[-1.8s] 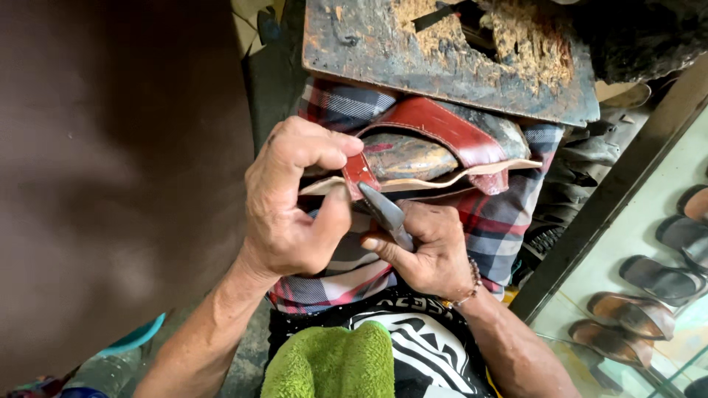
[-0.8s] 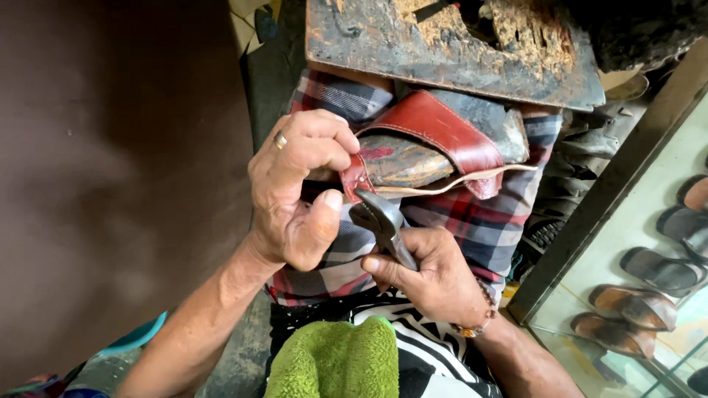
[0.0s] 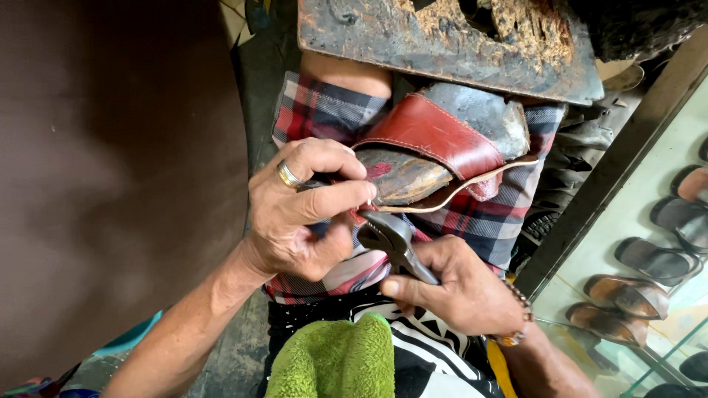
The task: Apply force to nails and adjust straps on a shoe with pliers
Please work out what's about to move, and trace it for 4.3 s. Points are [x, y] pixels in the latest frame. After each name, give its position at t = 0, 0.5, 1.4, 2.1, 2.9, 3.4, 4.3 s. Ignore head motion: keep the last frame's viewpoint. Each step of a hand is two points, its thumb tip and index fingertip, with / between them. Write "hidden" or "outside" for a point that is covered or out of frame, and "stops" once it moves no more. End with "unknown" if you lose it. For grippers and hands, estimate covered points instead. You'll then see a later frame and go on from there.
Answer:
red leather sandal on a shoe last: [423, 153] [427, 152] [427, 171] [424, 165] [425, 152] [427, 158] [416, 164]
metal lasting pliers: [398, 247] [405, 248] [652, 358] [522, 271] [454, 217] [413, 246] [394, 226]
left hand: [342, 210]/[371, 187] [342, 206]/[376, 195] [356, 218]/[379, 217] [357, 214]/[384, 217] [348, 205]/[363, 175] [351, 208]/[364, 176] [318, 209]/[315, 217]
right hand: [382, 287]/[404, 301] [391, 294]/[413, 310] outside/[473, 361] [464, 329]/[461, 328] [427, 263]/[420, 264] [410, 312]/[393, 306] [374, 259]/[406, 260]

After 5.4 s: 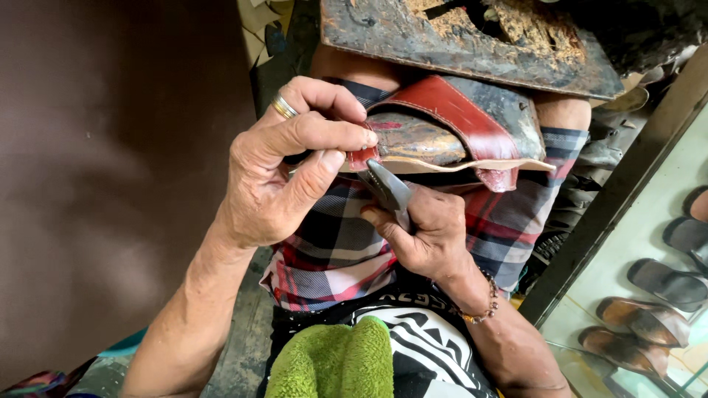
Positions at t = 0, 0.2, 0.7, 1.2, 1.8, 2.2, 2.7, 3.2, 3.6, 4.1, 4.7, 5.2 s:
red leather sandal on a shoe last: [431, 133] [434, 129] [431, 132] [427, 137] [426, 139] [426, 149] [416, 160] [407, 161] [410, 167] [408, 166] [422, 161] [428, 144]
metal lasting pliers: [393, 196] [394, 192] [407, 209] [649, 308] [416, 201] [423, 193] [673, 253] [556, 197] [597, 207] outside [526, 223] [470, 216]
left hand: [340, 147]/[367, 142] [360, 160]/[368, 140] [367, 169]/[382, 156] [371, 168]/[384, 159] [369, 170]/[383, 159] [374, 184]/[382, 171] [367, 194]/[376, 184] [352, 186]/[328, 89] [358, 190]/[328, 90] [351, 197]/[325, 98] [363, 200]/[377, 130] [401, 196]/[401, 113]
right hand: [371, 214]/[375, 186] [373, 215]/[377, 194] [387, 232]/[412, 247] [509, 315]/[488, 299] [434, 262]/[441, 256] [415, 275]/[423, 259] [506, 302]/[494, 283] [447, 262]/[492, 277] [456, 278]/[488, 292] [527, 310]/[494, 321] [485, 271]/[479, 274] [446, 258]/[430, 243]

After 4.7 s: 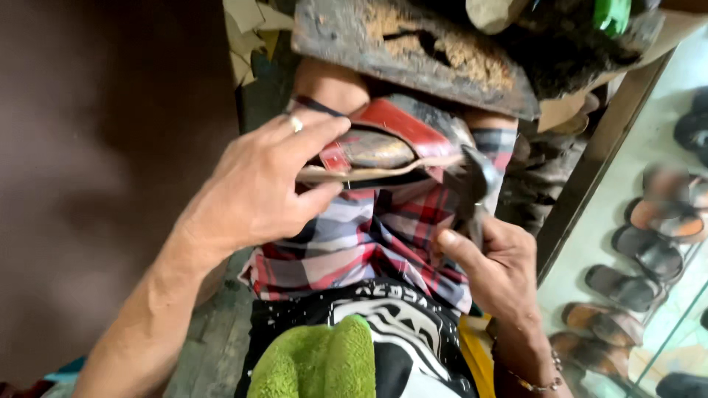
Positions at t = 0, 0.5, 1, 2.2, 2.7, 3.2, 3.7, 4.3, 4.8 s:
red leather sandal on a shoe last: [385, 144] [392, 134] [401, 132] [406, 164] [411, 163] [408, 154] [412, 201] [394, 226] [394, 230]
metal lasting pliers: [472, 197] [432, 203] [433, 202] [430, 236] [428, 233] [424, 221] [447, 255] [446, 273] [439, 282]
left hand: [336, 178]/[348, 118] [370, 178]/[368, 108] [410, 166]/[381, 103] [386, 203]/[416, 115] [377, 198]/[402, 132] [379, 192]/[405, 109] [384, 187]/[393, 180] [350, 216]/[373, 217] [347, 214]/[363, 230]
right hand: [441, 238]/[438, 245] [413, 239]/[399, 229] [416, 232]/[430, 254] [420, 264]/[448, 279] [418, 257]/[436, 270] [411, 248]/[419, 261] [445, 284]/[448, 296] [439, 294]/[451, 302] [432, 301]/[447, 309]

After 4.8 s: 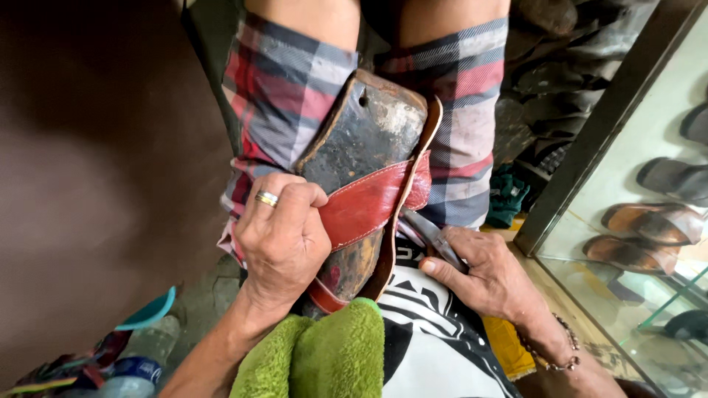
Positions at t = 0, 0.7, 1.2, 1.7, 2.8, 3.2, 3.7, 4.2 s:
red leather sandal on a shoe last: [360, 197] [349, 192] [388, 179] [377, 169] [394, 188] [392, 184] stops
metal lasting pliers: [434, 238] [434, 231] [440, 230] [412, 210] [446, 236] [450, 228] stops
left hand: [296, 186]/[320, 203] [320, 253]/[305, 191] [358, 259]/[336, 165] [352, 201]/[346, 196] [389, 240]/[342, 166] [376, 250]/[337, 194] [380, 253]/[325, 178] [379, 250]/[345, 177]
right hand: [424, 264]/[445, 266] [425, 264]/[457, 266] [435, 264]/[474, 270] [413, 233]/[445, 238] [444, 255]/[463, 258] [441, 242]/[470, 252] [444, 242]/[472, 248] [443, 240]/[478, 243]

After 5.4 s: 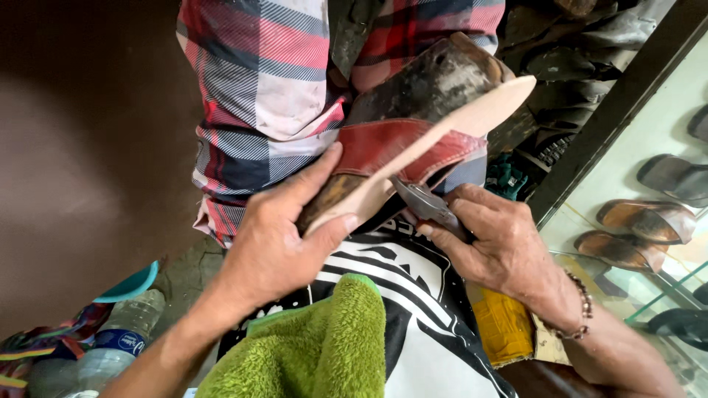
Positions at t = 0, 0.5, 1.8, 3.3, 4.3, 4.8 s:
red leather sandal on a shoe last: [396, 149] [387, 139] [391, 154] [408, 154] [379, 137] [400, 172]
metal lasting pliers: [431, 208] [419, 203] [427, 221] [472, 201] [414, 168] [475, 196]
left hand: [352, 220]/[333, 142] [368, 187]/[352, 145] [379, 203]/[351, 117] [463, 126]/[452, 49] [403, 77]/[418, 29] [452, 132]/[449, 58]
right hand: [427, 229]/[462, 238] [416, 217]/[464, 223] [416, 244]/[455, 254] [460, 234]/[478, 249] [448, 175]/[467, 179] [476, 218]/[500, 225]

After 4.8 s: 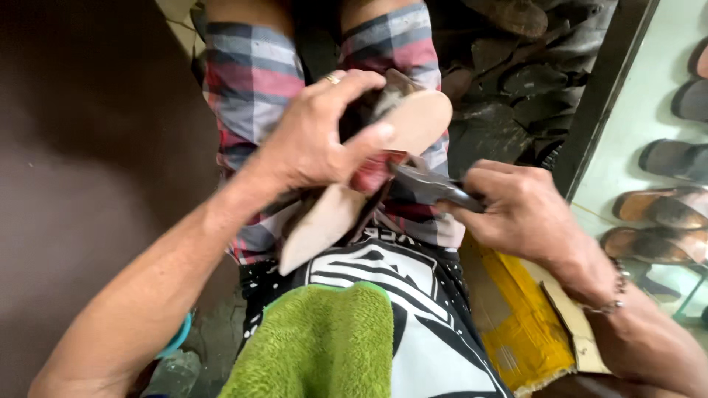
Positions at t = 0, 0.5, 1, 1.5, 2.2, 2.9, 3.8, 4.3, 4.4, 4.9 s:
red leather sandal on a shoe last: [360, 171] [366, 171] [363, 177] [350, 170] [343, 165] [332, 166] [329, 159] [339, 158] [333, 145] [344, 116]
metal lasting pliers: [437, 188] [450, 184] [461, 198] [450, 229] [507, 239] [378, 135] [366, 131] [431, 117] [457, 95] [464, 168]
left hand: [386, 130]/[382, 81] [383, 214]/[329, 114] [337, 251]/[300, 155] [344, 227]/[344, 133] [342, 197]/[331, 148] [359, 184]/[364, 144] [337, 172]/[337, 140] [252, 183]/[233, 151] [290, 186]/[245, 131] [339, 139]/[268, 36]
right hand: [441, 206]/[465, 210] [470, 194]/[482, 197] [455, 206]/[481, 216] [454, 237]/[461, 235] [494, 269]/[503, 274] [386, 190]/[413, 169] [358, 193]/[396, 147] [395, 184]/[426, 142] [408, 179]/[441, 136] [388, 203]/[438, 180]

